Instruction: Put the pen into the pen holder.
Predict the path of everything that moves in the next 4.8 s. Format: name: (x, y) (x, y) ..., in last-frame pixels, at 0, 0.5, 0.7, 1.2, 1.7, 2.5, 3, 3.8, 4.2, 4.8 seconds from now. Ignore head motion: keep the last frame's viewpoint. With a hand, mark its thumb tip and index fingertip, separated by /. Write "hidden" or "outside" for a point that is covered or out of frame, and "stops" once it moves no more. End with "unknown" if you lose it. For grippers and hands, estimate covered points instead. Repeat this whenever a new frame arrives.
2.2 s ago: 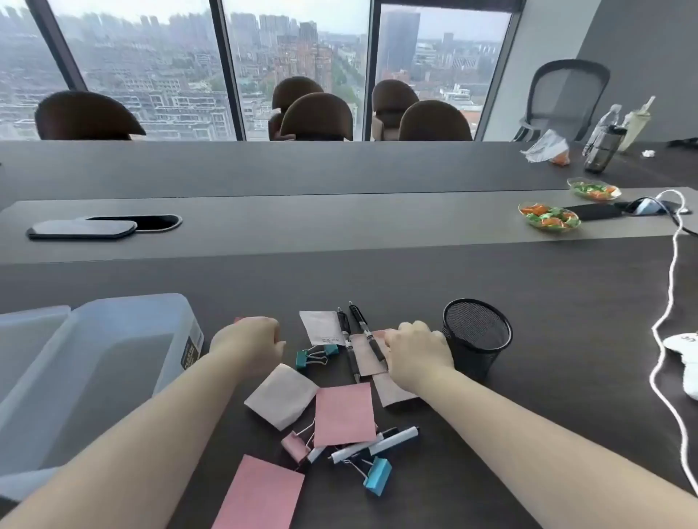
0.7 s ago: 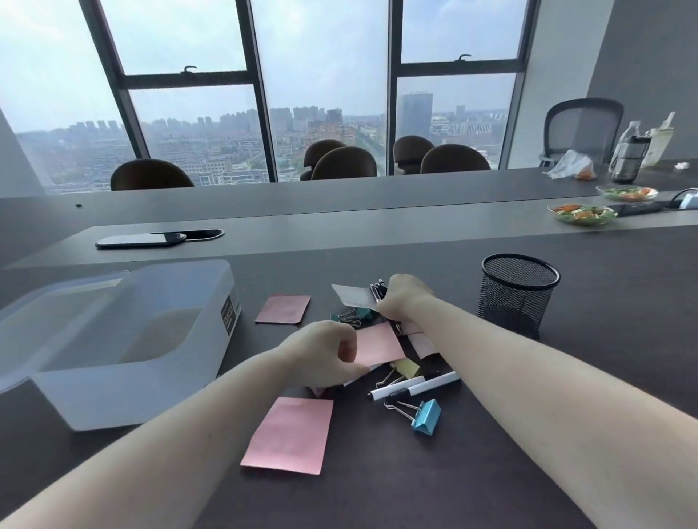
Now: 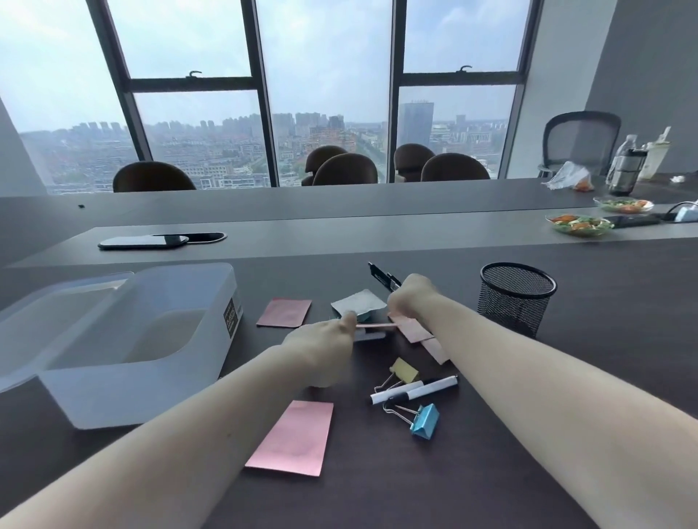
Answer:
black pens: (386, 279) (400, 273) (399, 279) (392, 286) (394, 289) (426, 268) (419, 287) (532, 213) (530, 227) (513, 276)
white marker with red tip: (365, 336) (332, 332) (322, 330) (356, 323) (397, 355) (348, 298) (356, 312) (488, 200) (488, 221) (491, 248)
white markers with black caps: (414, 389) (414, 389) (414, 389) (414, 389) (413, 373) (354, 289) (363, 318) (489, 202) (492, 225) (503, 307)
left hand: (332, 346)/(346, 327) (337, 326)/(308, 342) (303, 338)/(304, 345) (368, 328)/(359, 350) (396, 383)/(385, 370) (363, 292)/(355, 310) (374, 304)/(359, 331) (508, 180)/(506, 213) (511, 216)/(494, 231) (496, 219)/(486, 233)
right hand: (403, 304)/(403, 304) (416, 296)/(410, 296) (414, 302)/(410, 299) (399, 311)/(404, 309) (400, 313)/(410, 311) (391, 269)/(420, 288) (394, 287)/(409, 296) (501, 223)/(521, 226) (507, 227)/(514, 231) (511, 224)/(512, 221)

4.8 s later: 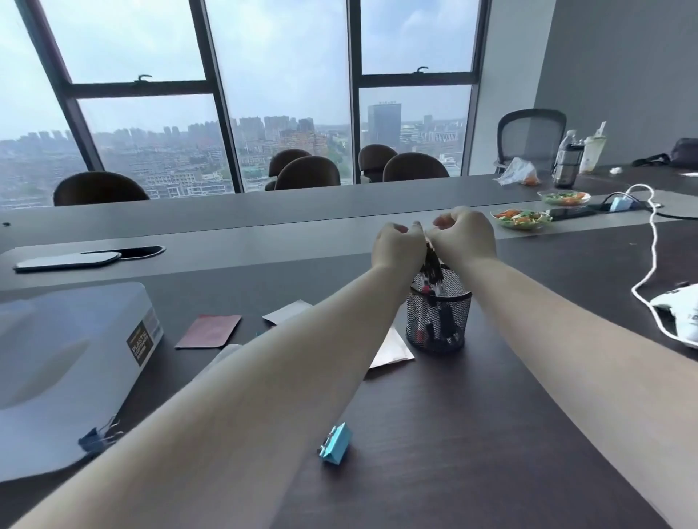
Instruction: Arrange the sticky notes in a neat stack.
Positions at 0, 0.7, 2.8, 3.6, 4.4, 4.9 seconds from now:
black pens: (435, 278) (425, 268) stops
white marker with red tip: (410, 251) (415, 285) stops
pink sticky note: (209, 332) (209, 332) (209, 332) (206, 332) (205, 302) (233, 324)
pale sticky note with writing: (288, 314) (288, 314) (302, 330) (212, 333) (216, 320) (236, 351)
peach-pink sticky note: (318, 342) (318, 342) (317, 330) (304, 315) (314, 340) (319, 344)
pale pink sticky note: (392, 349) (392, 349) (392, 349) (392, 349) (372, 351) (375, 352)
left hand: (414, 221)/(410, 235) (239, 311)/(236, 312) (304, 314)/(296, 310) (202, 309)/(213, 307) (206, 293)/(198, 298) unknown
right hand: (432, 225)/(436, 222) (319, 284)/(323, 284) (328, 343)/(338, 323) (320, 308)/(343, 299) (321, 352)/(352, 316) unknown

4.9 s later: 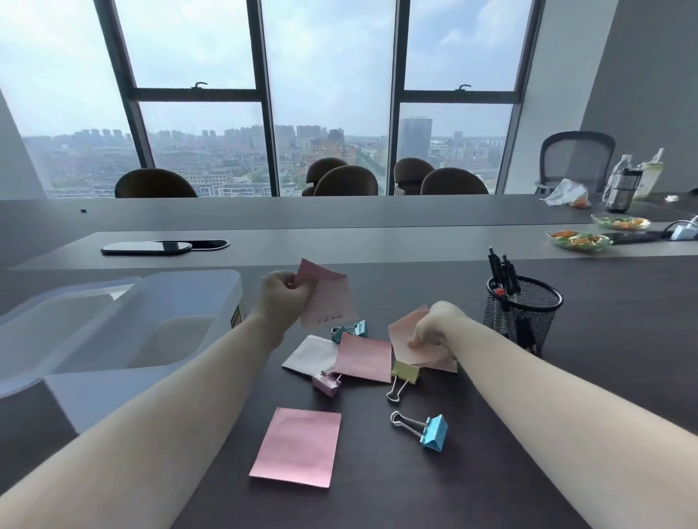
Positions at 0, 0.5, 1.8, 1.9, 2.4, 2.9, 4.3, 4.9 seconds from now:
pink sticky note: (297, 446) (297, 446) (297, 446) (297, 446) (297, 446) (297, 446) outside outside
pink sticky note: (363, 357) hidden (331, 321) (326, 328) (294, 358) (294, 418) (366, 488) (349, 510)
pink sticky note: (330, 314) (367, 340) (330, 313) (324, 321) hidden hidden hidden hidden
pale sticky note with writing: (331, 339) (362, 376) (332, 353) (324, 362) (290, 404) (294, 483) outside outside
peach-pink sticky note: (417, 338) (422, 340) (428, 370) (426, 368) (415, 349) (382, 341) (376, 341) (367, 348)
pale pink sticky note: (442, 357) (452, 364) (461, 392) (461, 391) hidden hidden hidden hidden

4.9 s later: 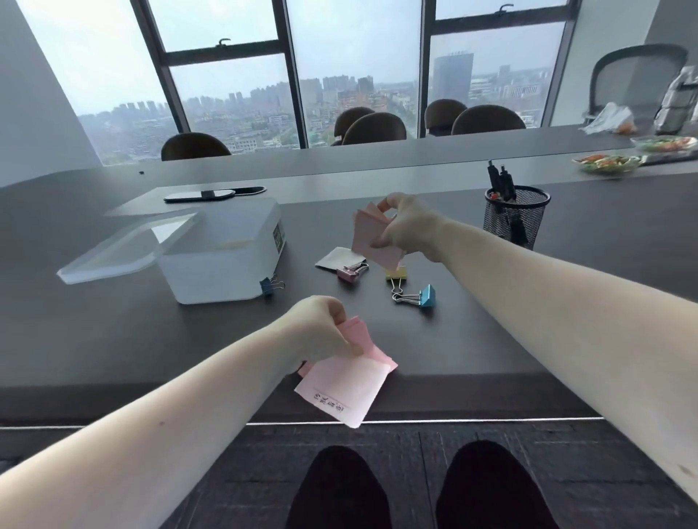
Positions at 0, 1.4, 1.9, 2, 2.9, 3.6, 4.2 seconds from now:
pale sticky note with writing: (341, 387) (344, 267) (347, 268) (347, 267) hidden hidden hidden
pale pink sticky note: (339, 260) hidden (342, 274) (342, 272) hidden hidden hidden
left hand: (362, 347)/(348, 332) (356, 255)/(326, 246) (355, 272)/(330, 264) (354, 272)/(332, 265) (355, 241)/(365, 220) (371, 206)/(366, 192) (375, 190)/(359, 195)
right hand: (371, 245)/(369, 217) (376, 244)/(371, 226) (379, 243)/(375, 226) (380, 242)/(377, 226) (380, 221)/(388, 182) (390, 225)/(395, 193) (377, 232)/(378, 197)

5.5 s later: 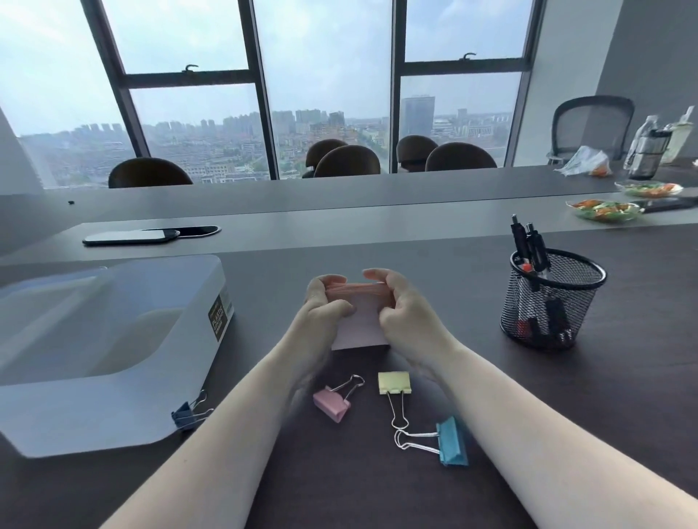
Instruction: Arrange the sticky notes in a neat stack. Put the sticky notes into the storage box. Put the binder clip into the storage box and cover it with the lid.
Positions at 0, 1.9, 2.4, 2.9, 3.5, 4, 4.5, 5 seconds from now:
stack of pink sticky notes: (359, 315) (197, 260) (129, 306) (155, 319) (158, 336) (157, 332) (141, 330) (141, 330)
teal binder clips: hidden (294, 315) (294, 315) (294, 315) (294, 315) (294, 315) (294, 315) (328, 329)
left hand: (354, 305)/(351, 283) (173, 253)/(178, 253) (95, 290)/(107, 293) (125, 291)/(133, 281) (192, 339)/(174, 321) (188, 316)/(175, 310) (174, 305)/(169, 298) (262, 311)/(252, 303)
right hand: (388, 312)/(361, 272) (304, 278)/(314, 295) (261, 291)/(268, 305) (222, 310)/(225, 320) (220, 315)/(226, 327) (219, 318)/(222, 327) (249, 306)/(256, 316) (317, 336)/(322, 318)

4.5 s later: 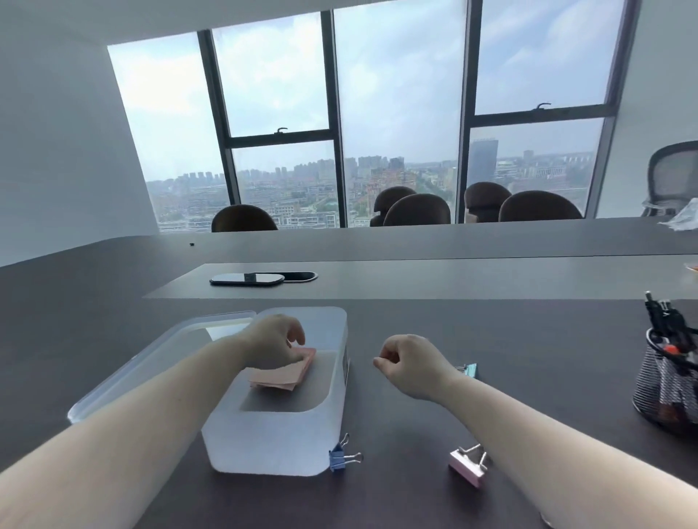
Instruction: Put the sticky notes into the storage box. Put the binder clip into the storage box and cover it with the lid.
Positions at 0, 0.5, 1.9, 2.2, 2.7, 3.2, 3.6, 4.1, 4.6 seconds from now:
yellow binder clip: (521, 453) (521, 453) (521, 453) (521, 453) (540, 460) (545, 456) hidden hidden hidden
pink binder clip: (467, 468) (467, 468) (467, 468) (477, 454) (474, 439) (536, 456) hidden hidden hidden
teal binder clips: (469, 372) (476, 394) (567, 418) (608, 432) (626, 481) (637, 469) hidden hidden hidden
left hand: (311, 350)/(304, 343) (400, 366)/(387, 357) (411, 416)/(424, 422) (509, 452)/(459, 428) (478, 451)/(458, 436) (558, 453)/(544, 464) outside/(629, 506) (536, 451)/(526, 434) (296, 350)/(289, 348)
right hand: (375, 358)/(381, 368) (438, 393)/(436, 375) (531, 405)/(499, 387) (548, 418)/(530, 409) (535, 464)/(532, 441) (539, 446)/(545, 428) (560, 441)/(564, 432) (526, 404)/(545, 408) (302, 349)/(318, 347)

